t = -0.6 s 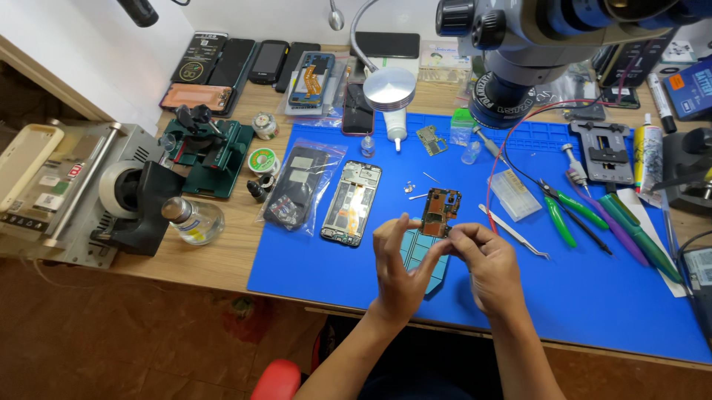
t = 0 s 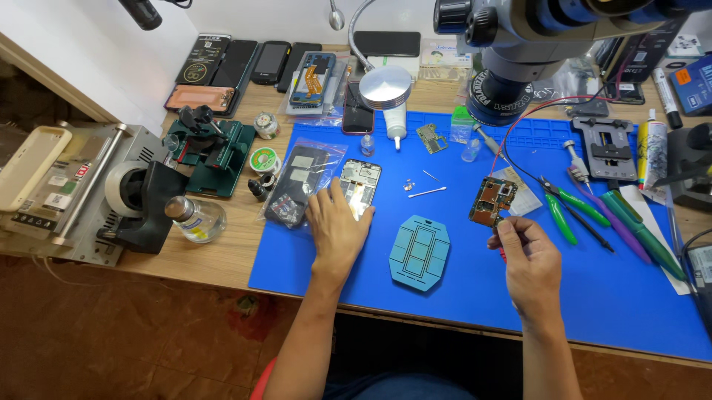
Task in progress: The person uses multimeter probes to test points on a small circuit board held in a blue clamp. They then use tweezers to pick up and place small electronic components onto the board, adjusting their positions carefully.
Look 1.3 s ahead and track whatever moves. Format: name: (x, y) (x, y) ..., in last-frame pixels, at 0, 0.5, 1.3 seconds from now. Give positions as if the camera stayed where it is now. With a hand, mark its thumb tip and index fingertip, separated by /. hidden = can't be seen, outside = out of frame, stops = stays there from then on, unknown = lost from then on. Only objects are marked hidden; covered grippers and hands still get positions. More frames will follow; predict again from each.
copper-shielded phone circuit board: (493, 201) (504, 204) (524, 206)
opened phone frame with orange flex cable: (354, 197) (379, 195) (419, 245)
left hand: (371, 211)/(335, 180) (385, 223)/(355, 177) (440, 237)/(437, 233)
right hand: (507, 224)/(499, 227) (519, 228)/(511, 230) (538, 228)/(528, 231)

